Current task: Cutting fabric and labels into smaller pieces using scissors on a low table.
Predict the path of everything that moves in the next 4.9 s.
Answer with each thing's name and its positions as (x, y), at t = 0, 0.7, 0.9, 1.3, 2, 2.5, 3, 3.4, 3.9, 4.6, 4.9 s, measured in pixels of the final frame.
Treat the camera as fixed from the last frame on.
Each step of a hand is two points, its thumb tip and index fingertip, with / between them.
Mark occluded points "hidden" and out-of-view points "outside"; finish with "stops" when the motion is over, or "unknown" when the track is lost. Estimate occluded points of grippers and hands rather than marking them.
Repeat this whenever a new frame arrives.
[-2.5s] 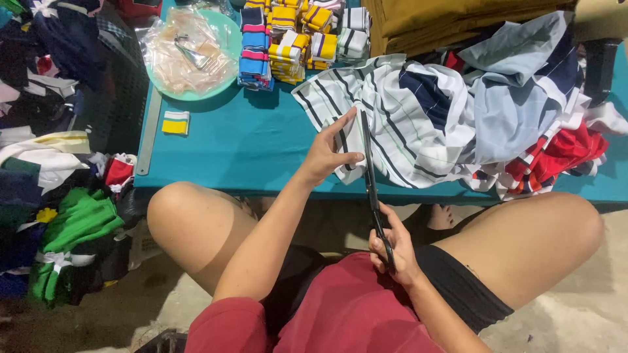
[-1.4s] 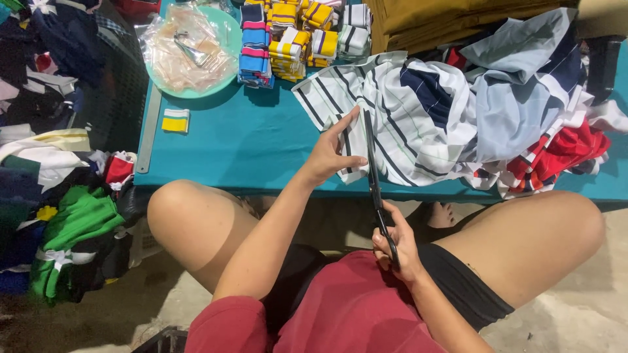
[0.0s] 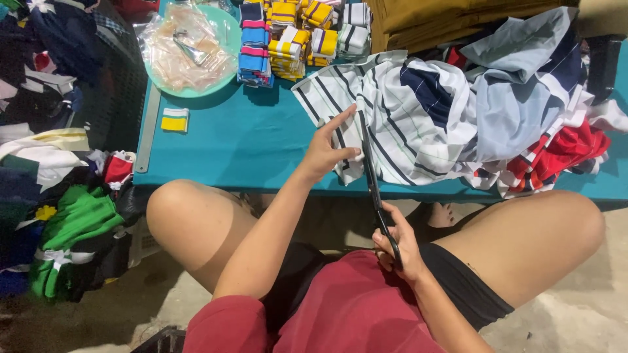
left hand: (364, 149)/(357, 106) (367, 164)/(358, 105) (366, 165)/(357, 105) (364, 162)/(356, 105) (362, 154)/(355, 102) (364, 157)/(354, 102) (352, 140)/(353, 107) (361, 157)/(356, 102) (364, 164)/(356, 105) (363, 166)/(353, 104) (348, 127)/(353, 108)

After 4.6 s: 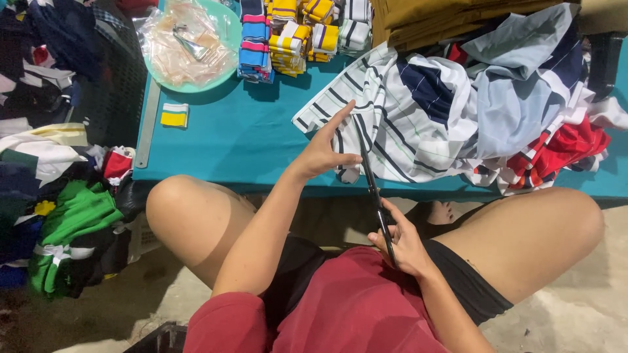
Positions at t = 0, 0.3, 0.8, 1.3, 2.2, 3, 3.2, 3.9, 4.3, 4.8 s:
large black scissors: (374, 189) (376, 188) (422, 183) (416, 79) (410, 88) (369, 103) (357, 111) (380, 99) (384, 91) (405, 76)
white fabric with dark stripes: (378, 118) (379, 118) (378, 117) (376, 122) (382, 132) (365, 151) (362, 152) (370, 145) (372, 141) (375, 142)
left hand: (365, 163)/(355, 101) (350, 124)/(354, 105) (328, 125)/(336, 104) (316, 119)/(326, 104) (330, 141)/(327, 95) (318, 131)/(320, 101) (317, 132)/(320, 102) (331, 126)/(326, 126) (345, 143)/(329, 122) (329, 126)/(326, 126)
right hand: (370, 235)/(379, 201) (372, 237)/(381, 201) (432, 236)/(430, 182) (418, 140)/(429, 97) (432, 133)/(424, 95) (359, 148)/(370, 114) (361, 148)/(371, 117) (381, 132)/(393, 106) (386, 121)/(403, 96) (390, 117)/(445, 67)

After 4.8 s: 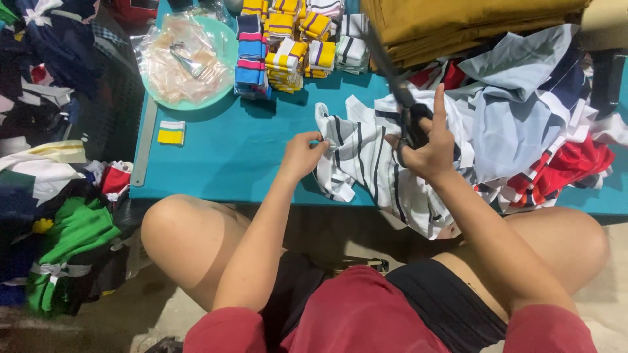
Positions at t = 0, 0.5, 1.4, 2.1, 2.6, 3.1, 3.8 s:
large black scissors: (402, 95) (456, 83) (386, 102) (384, 106) (398, 100) (390, 109) (375, 113)
white fabric with dark stripes: (373, 160) (380, 163) (363, 155) (363, 155) (365, 153) (365, 154) (360, 155)
left hand: (327, 143)/(323, 142) (328, 134)/(323, 140) (334, 139)/(346, 127) (339, 147)/(347, 129) (335, 162)/(346, 132) (317, 119)/(332, 107) (330, 152)/(339, 131)
right hand: (388, 135)/(443, 87) (440, 136)/(447, 107) (369, 147)/(393, 113) (370, 152)/(394, 116) (381, 144)/(402, 113) (380, 153)/(392, 119) (361, 162)/(384, 124)

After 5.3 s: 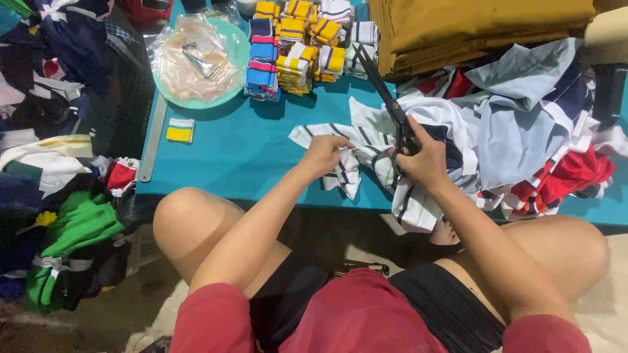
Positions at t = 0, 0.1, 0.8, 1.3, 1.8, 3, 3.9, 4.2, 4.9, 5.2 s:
large black scissors: (394, 109) (395, 107) (424, 135) (383, 203) (372, 187) (361, 178) stops
left hand: (336, 149)/(353, 145) (341, 153)/(358, 151) (340, 130)/(344, 98) (348, 137)/(341, 89) (350, 140)/(344, 89) (354, 147)/(343, 87) (347, 129)/(344, 96) (345, 134)/(344, 97) (354, 145)/(346, 92) (355, 144)/(347, 91)
right hand: (390, 151)/(408, 115) (391, 150)/(409, 115) (465, 177)/(423, 153) (402, 238)/(385, 220) (387, 213)/(371, 200) (362, 210)/(360, 192) stops

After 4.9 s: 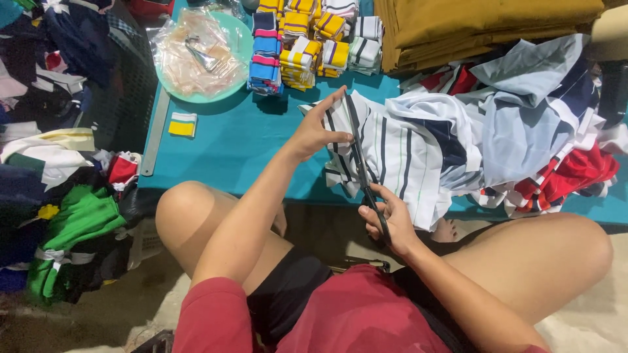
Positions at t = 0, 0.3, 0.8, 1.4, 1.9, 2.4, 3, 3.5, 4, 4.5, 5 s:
left hand: (356, 140)/(348, 87) (357, 139)/(349, 86) (354, 127)/(347, 87) (356, 139)/(347, 86) (357, 142)/(347, 86) (349, 127)/(344, 84) (357, 138)/(347, 84) (357, 139)/(346, 84) (352, 133)/(347, 85) (355, 138)/(347, 84) (349, 124)/(346, 84)

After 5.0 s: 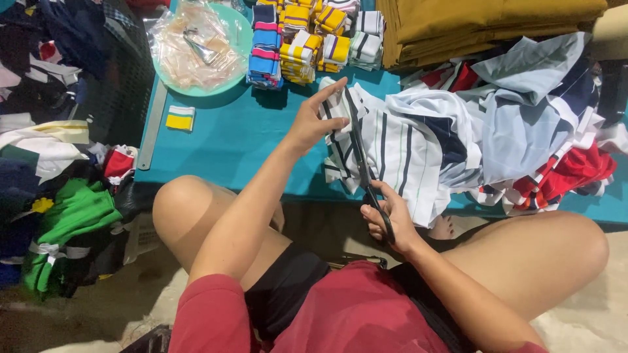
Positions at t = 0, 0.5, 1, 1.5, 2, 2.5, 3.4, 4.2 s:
left hand: (350, 120)/(347, 79) (342, 114)/(343, 87) (343, 118)/(343, 84) (352, 129)/(344, 78) (358, 131)/(346, 77) (356, 135)/(344, 77) (351, 124)/(344, 79) (359, 141)/(345, 79)
right hand: (361, 206)/(362, 186) (361, 209)/(353, 178) (378, 202)/(358, 184) (375, 210)/(356, 185) (370, 213)/(359, 186) (365, 210)/(359, 186) (367, 210)/(362, 185) (370, 209)/(365, 184)

